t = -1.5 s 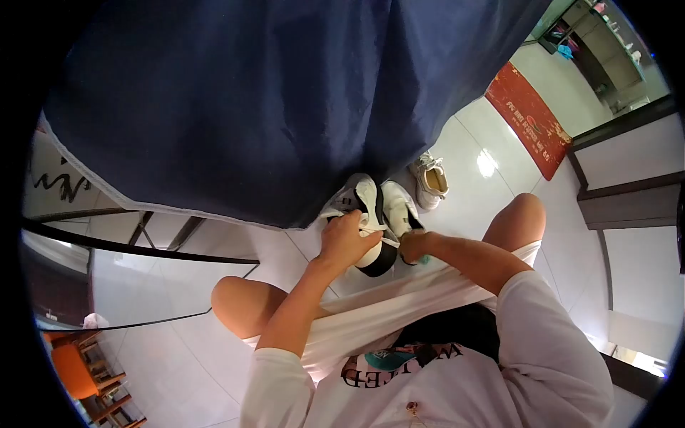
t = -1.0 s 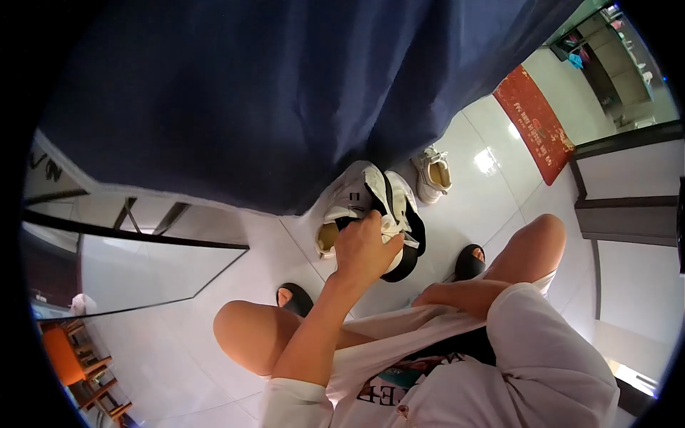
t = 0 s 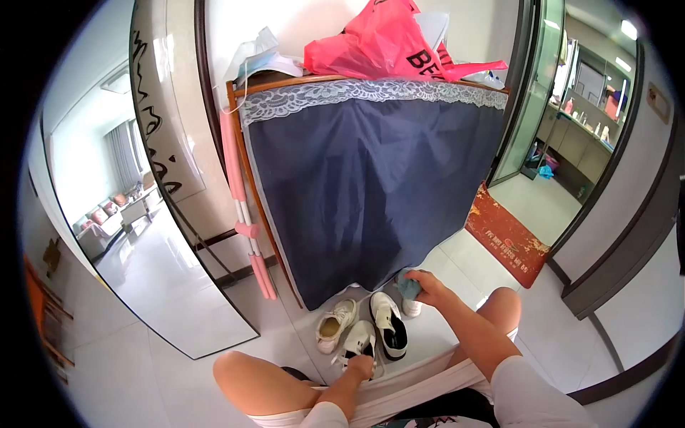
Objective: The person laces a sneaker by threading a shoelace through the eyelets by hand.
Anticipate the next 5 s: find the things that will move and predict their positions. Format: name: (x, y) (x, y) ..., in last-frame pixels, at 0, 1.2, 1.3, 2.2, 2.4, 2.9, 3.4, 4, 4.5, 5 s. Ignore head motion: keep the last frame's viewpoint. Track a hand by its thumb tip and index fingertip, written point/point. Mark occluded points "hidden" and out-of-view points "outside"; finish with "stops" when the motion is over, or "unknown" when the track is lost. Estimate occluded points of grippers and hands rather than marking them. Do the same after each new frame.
white flat shoelace: (351, 360) (362, 329) (360, 325) (358, 295) (359, 294) (302, 306) (321, 290) (364, 271) (253, 398) (272, 387)
white flat shoelace: hidden hidden hidden hidden hidden hidden hidden hidden (584, 316) (407, 412)
small teal cloth: (408, 286) (398, 288) (385, 298) (395, 280) (407, 273) stops
left hand: (371, 370)/(367, 366) (369, 330)/(363, 330) (367, 325)/(362, 325) (351, 302)/(348, 301) (353, 297)/(351, 298) (247, 272)/(253, 267) (151, 294)/(157, 291) (124, 370)/(126, 372) (158, 401)/(158, 406) (152, 356)/(152, 360)
right hand: (405, 271)/(404, 271) (397, 295)/(403, 282) (393, 302)/(398, 288) (402, 274)/(405, 272) (417, 269)/(423, 264) (374, 315)/(372, 312) (419, 270)/(417, 278) (489, 206)/(482, 210) (599, 220)/(592, 219) (579, 296)/(584, 296)

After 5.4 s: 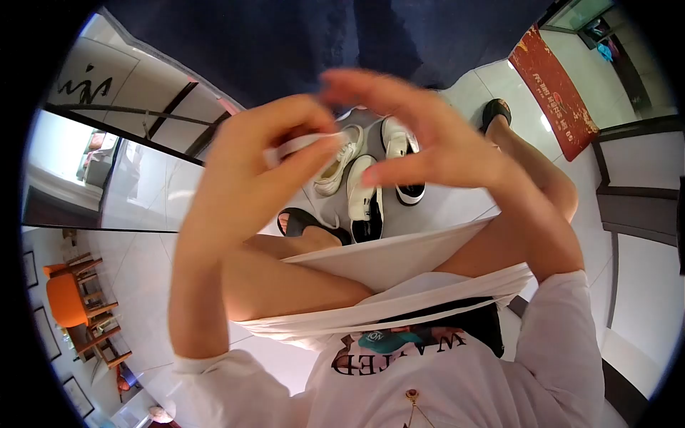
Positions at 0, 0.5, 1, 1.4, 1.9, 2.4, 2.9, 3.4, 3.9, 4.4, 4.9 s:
white flat shoelace: (305, 142) (451, 102) (490, 129) (481, 153) (456, 147) (454, 159) stops
left hand: (317, 144)/(310, 141) (330, 124)/(327, 135) (345, 149)/(342, 159) (396, 156)/(398, 159) (360, 220)/(363, 196) (365, 200)/(366, 190) (362, 218)/(362, 197) (351, 211)/(349, 206) (365, 216)/(358, 205) (362, 203)/(364, 199) (366, 209)/(371, 186)
right hand: (378, 145)/(360, 80) (581, 103)/(577, 98) (658, 133)/(662, 126) (399, 174)/(380, 133) (392, 182)/(396, 161) (373, 189)/(377, 198) (370, 203)/(379, 178) (376, 210)/(371, 195) (377, 215)/(375, 206) (371, 210)/(380, 188) (376, 217)/(384, 203)

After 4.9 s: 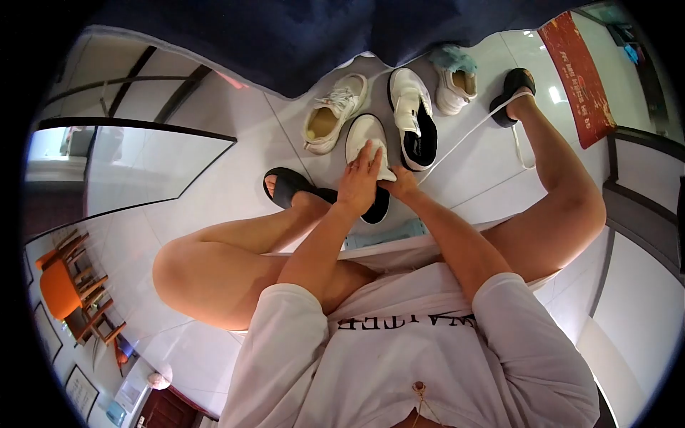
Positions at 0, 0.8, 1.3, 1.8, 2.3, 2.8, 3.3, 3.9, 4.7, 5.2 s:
white sneaker with black lining: (368, 164) (368, 165) (372, 168) (374, 179) (374, 179) (374, 179) (374, 179) (373, 166) (376, 172) (380, 178)
left hand: (368, 177)/(376, 151) (376, 187)/(379, 164) (377, 199)/(378, 173) (390, 159)/(391, 161) (400, 160)/(400, 163) (395, 155)/(397, 163) (399, 160)/(398, 167) (392, 164)/(382, 157) (387, 177)/(383, 168) (379, 162)/(376, 159)
right hand: (378, 184)/(388, 167) (389, 178)/(390, 180) (391, 184)/(394, 179) (421, 153)/(413, 151) (427, 152)/(419, 150) (425, 159)/(418, 158) (401, 171)/(399, 157) (403, 162)/(401, 161) (398, 162)/(400, 162) (395, 162)/(395, 158)

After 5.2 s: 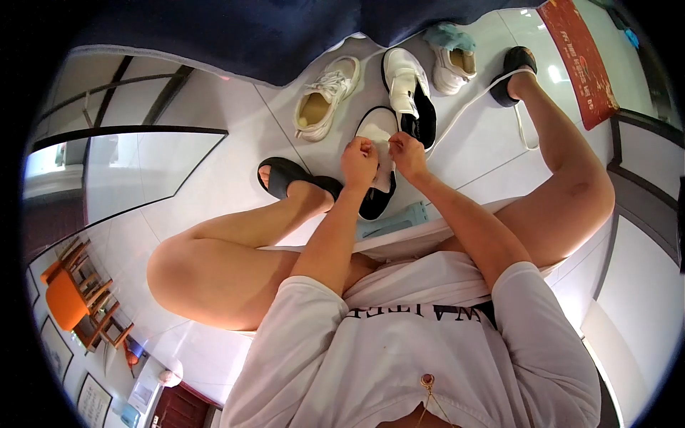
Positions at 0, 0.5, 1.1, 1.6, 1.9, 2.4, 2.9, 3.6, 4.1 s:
white flat shoelace: (464, 107) (463, 108) (447, 112) (441, 114) stops
left hand: (375, 146)/(372, 144) (361, 119)/(361, 122) (337, 91)/(337, 86) (357, 139)/(357, 137) (358, 138)/(359, 137) (362, 139)/(364, 136) (367, 151)/(362, 134) (362, 152)/(361, 143) (362, 153)/(362, 145)
right hand: (392, 145)/(392, 142) (388, 149)/(389, 134) (383, 159)/(381, 149) (370, 149)/(368, 149) stops

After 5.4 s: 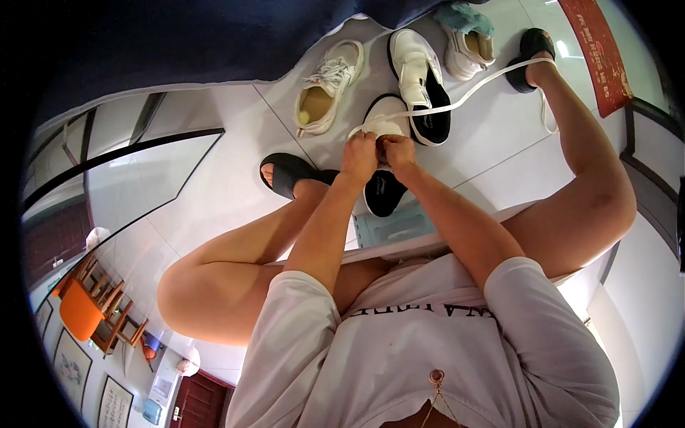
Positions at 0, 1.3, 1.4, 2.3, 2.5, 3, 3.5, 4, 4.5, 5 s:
left hand: (370, 147)/(371, 140) (372, 132)/(373, 131) (373, 133)/(373, 133) (364, 159)/(362, 156) (367, 158)/(364, 156) (369, 156)/(365, 154) (374, 156)/(367, 152) (374, 156)/(370, 151) (372, 152)/(368, 148) (373, 148)/(365, 146)
right hand: (383, 141)/(376, 141) (383, 143)/(378, 140) (382, 143)/(377, 141) (376, 147)/(379, 145) (381, 151)/(383, 147) (404, 196)/(408, 192) (402, 163)/(405, 153) (402, 170)/(402, 168) (460, 226)/(461, 224) (439, 183)/(440, 177)

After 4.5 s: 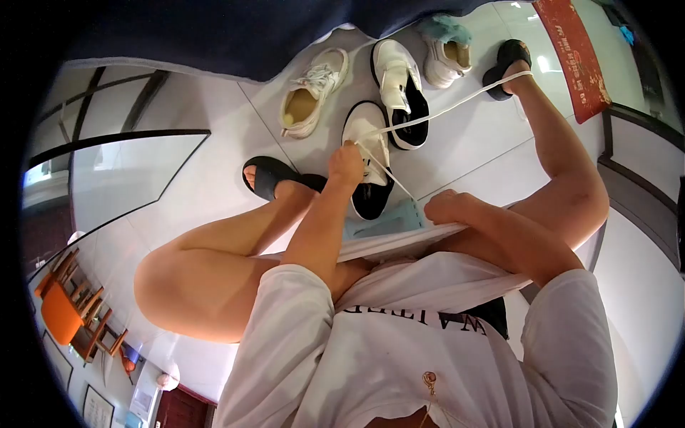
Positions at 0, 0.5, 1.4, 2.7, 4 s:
white sneaker with black lining: (367, 160) (366, 157) (358, 154) outside (400, 309)
white flat shoelace: (433, 116) (433, 115) (428, 116) hidden (518, 163)
left hand: (352, 155)/(349, 151) (354, 151)/(346, 150) (339, 149)/(336, 146) unknown
right hand: (439, 225)/(440, 224) (418, 185)/(418, 179) (406, 190)/(400, 187) unknown

